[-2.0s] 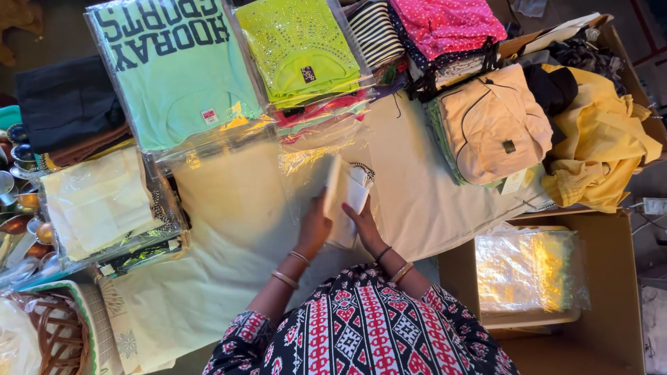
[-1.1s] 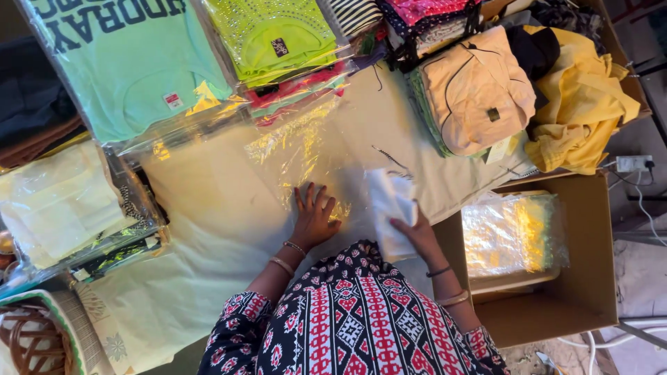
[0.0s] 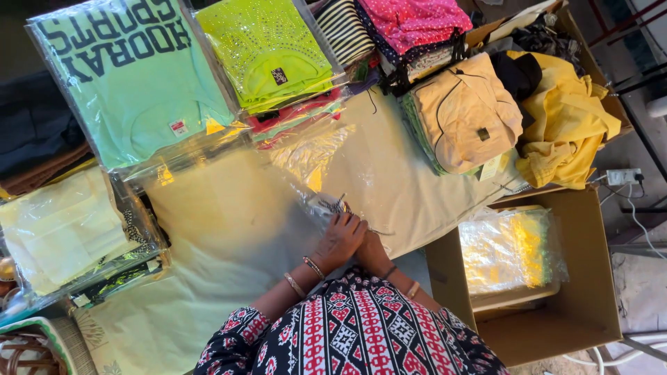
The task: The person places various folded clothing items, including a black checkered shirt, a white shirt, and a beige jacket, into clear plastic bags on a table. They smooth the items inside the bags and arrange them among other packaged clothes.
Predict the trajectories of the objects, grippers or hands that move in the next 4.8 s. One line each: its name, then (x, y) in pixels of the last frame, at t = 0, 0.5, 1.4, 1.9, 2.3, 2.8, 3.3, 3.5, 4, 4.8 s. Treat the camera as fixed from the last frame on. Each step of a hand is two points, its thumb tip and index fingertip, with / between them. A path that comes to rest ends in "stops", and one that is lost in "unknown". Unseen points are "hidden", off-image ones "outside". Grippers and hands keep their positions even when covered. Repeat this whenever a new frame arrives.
folded white garment with checkered trim: (333, 215) (324, 186) (329, 186) (323, 186) (340, 184) (336, 188) (329, 176) stops
clear plastic bag: (318, 182) (317, 190) (326, 188) (323, 192) (337, 194) (337, 197) (331, 193) (332, 195) (333, 195) (332, 201)
left hand: (360, 235)/(360, 227) (363, 246)/(369, 233) (348, 250)/(358, 234) (340, 250)/(350, 230) (333, 253)/(346, 233) (331, 251)/(341, 233) (335, 257)/(346, 240) (331, 258)/(343, 242) (329, 261)/(341, 245) (303, 251)/(313, 242)
right hand: (352, 240)/(351, 229) (323, 191)/(329, 171) (329, 223)/(329, 198) (339, 180)/(349, 167) (358, 198)/(343, 196) (354, 235)/(366, 224) (321, 214)/(314, 185) (322, 224)/(318, 194) (325, 234)/(322, 209) (389, 230)/(371, 217)

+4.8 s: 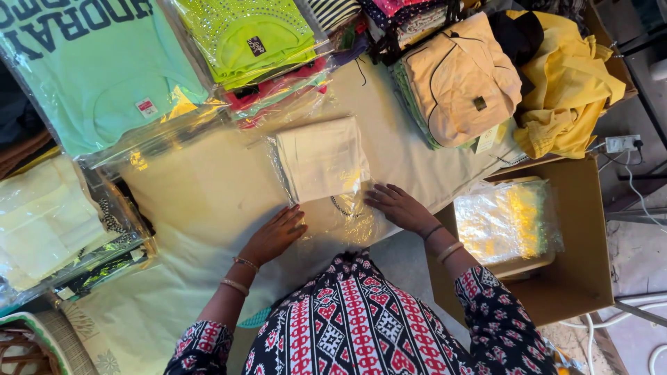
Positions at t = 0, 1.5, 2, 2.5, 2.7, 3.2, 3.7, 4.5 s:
folded white garment with checkered trim: (322, 159) (322, 159) (322, 159) (322, 159) (322, 159) (318, 169) (320, 173) (325, 178)
clear plastic bag: (326, 182) (326, 182) (326, 182) (323, 185) (320, 176) (317, 172) (318, 174) (324, 179)
left hand: (294, 235)/(305, 226) (303, 246)/(312, 236) (295, 249)/(306, 239) (294, 236)/(300, 228) (291, 223)/(293, 220) (280, 207)/(283, 210) (281, 196)/(277, 199) (281, 191)/(276, 187)
right hand: (383, 212)/(364, 200) (364, 251)/(354, 234) (383, 216)/(363, 201) (377, 225)/(363, 207) (376, 211)/(370, 205) (364, 172)/(364, 175) (363, 174)/(368, 169) (354, 175)/(352, 169)

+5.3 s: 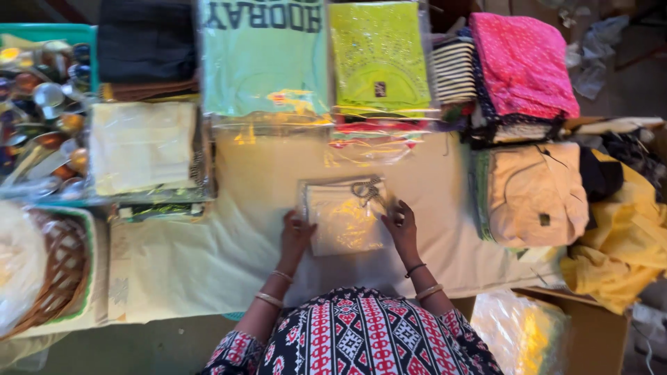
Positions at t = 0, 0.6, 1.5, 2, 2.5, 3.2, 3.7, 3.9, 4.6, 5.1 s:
folded white garment with checkered trim: (346, 216) (305, 230) (157, 143) (163, 143) (156, 142) (156, 142) (156, 149) (196, 161) (344, 243) (340, 237)
clear plastic bag: (346, 216) (305, 230) (158, 143) (162, 143) (156, 142) (156, 142) (156, 150) (196, 161) (345, 244) (342, 222)
left hand: (315, 226)/(294, 212) (265, 241)/(254, 220) (109, 150)/(88, 129) (178, 130)/(143, 102) (283, 215)/(277, 202) (207, 193)/(183, 174) (156, 174)/(155, 166) (179, 173)/(178, 169) (345, 229)/(350, 227) (347, 284)/(346, 278)
right hand: (386, 216)/(397, 201) (344, 232)/(346, 213) (208, 155)/(203, 117) (298, 196)/(294, 180) (393, 249)/(398, 230) (396, 249)/(400, 231) (398, 250)/(402, 232) (401, 252)/(406, 235) (370, 212)/(361, 195) (380, 209)/(384, 189)

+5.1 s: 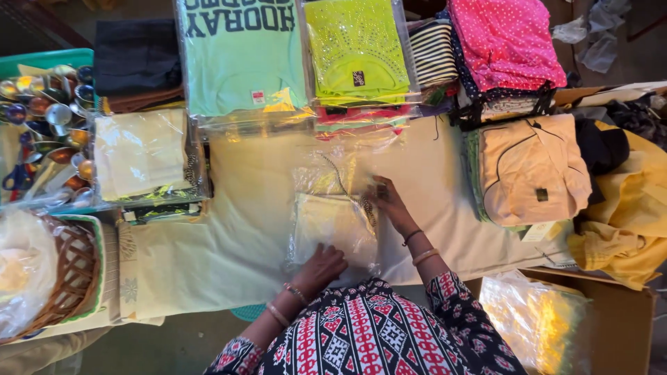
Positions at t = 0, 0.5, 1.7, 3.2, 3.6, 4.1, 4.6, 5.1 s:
folded white garment with checkered trim: (332, 229) (330, 232) (338, 229) (340, 237) (339, 236) (331, 239) (324, 243) (199, 214)
clear plastic bag: (332, 214) (329, 215) (338, 220) (340, 233) (339, 238) (331, 237) (324, 241) (200, 211)
left hand: (342, 275)/(341, 269) (346, 247)/(341, 222) (308, 208)/(303, 204) (298, 208)/(303, 197) (305, 225)/(300, 214) (292, 204)/(290, 208) (288, 232)/(280, 222) (141, 206)/(133, 194)
right hand: (370, 198)/(373, 178) (341, 170)/(340, 140) (367, 213)/(374, 203) (378, 213)/(375, 197) (375, 224)/(378, 218) (367, 201)/(368, 197) (350, 226)/(355, 212) (232, 190)/(236, 174)

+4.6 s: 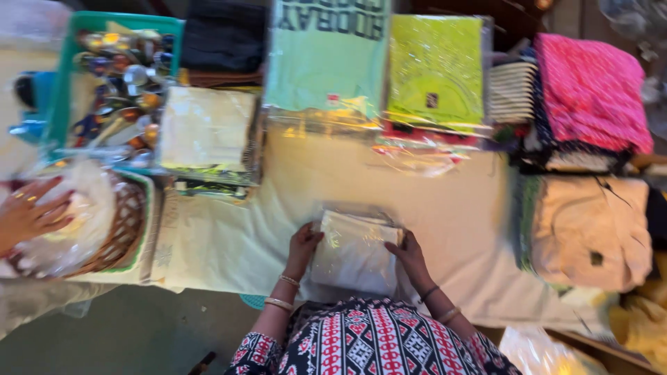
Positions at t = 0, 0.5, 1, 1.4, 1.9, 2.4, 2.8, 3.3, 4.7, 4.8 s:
folded white garment with checkered trim: (354, 253) (245, 197) (214, 137) stops
clear plastic bag: (354, 251) (245, 194) (214, 137) stops
left hand: (322, 234)/(317, 222) (198, 178)/(192, 165) (169, 112)/(162, 101) (210, 111)/(181, 90) (222, 119)/(198, 92) (370, 245)/(369, 225) (405, 289)/(414, 266) (393, 283)/(403, 259) (400, 284)/(410, 262) (399, 284)/(410, 262)
right hand: (386, 244)/(394, 231) (284, 183)/(290, 167) (243, 137)/(261, 115) (260, 145)/(269, 126) (377, 247)/(379, 225) (469, 302)/(489, 288) (521, 352)/(540, 351) outside outside outside

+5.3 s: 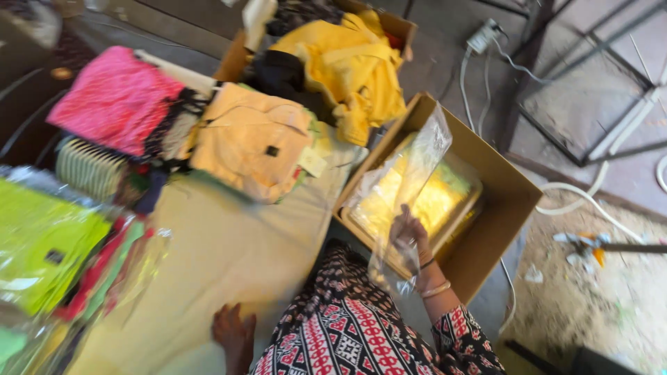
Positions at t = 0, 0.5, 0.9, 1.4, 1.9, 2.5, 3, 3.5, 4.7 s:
clear plastic bag: (411, 200) (223, 251) (235, 282) (196, 321) (191, 322) (192, 312) (162, 316) (227, 287) (222, 264)
left hand: (254, 316)/(239, 303) (204, 330)/(230, 301) (195, 355)/(185, 341) (112, 337)/(103, 319) (227, 345)/(206, 328) (205, 340)/(200, 336) (111, 345)/(135, 304) (198, 309)/(187, 306) (245, 308)/(231, 288)
right hand: (420, 221)/(403, 210) (237, 259)/(238, 253) (260, 296)/(264, 295) (236, 304)/(225, 278) (225, 320)/(206, 307) (238, 274)/(230, 249) (206, 340)/(169, 351) (251, 290)/(238, 270) (271, 252)/(266, 233)

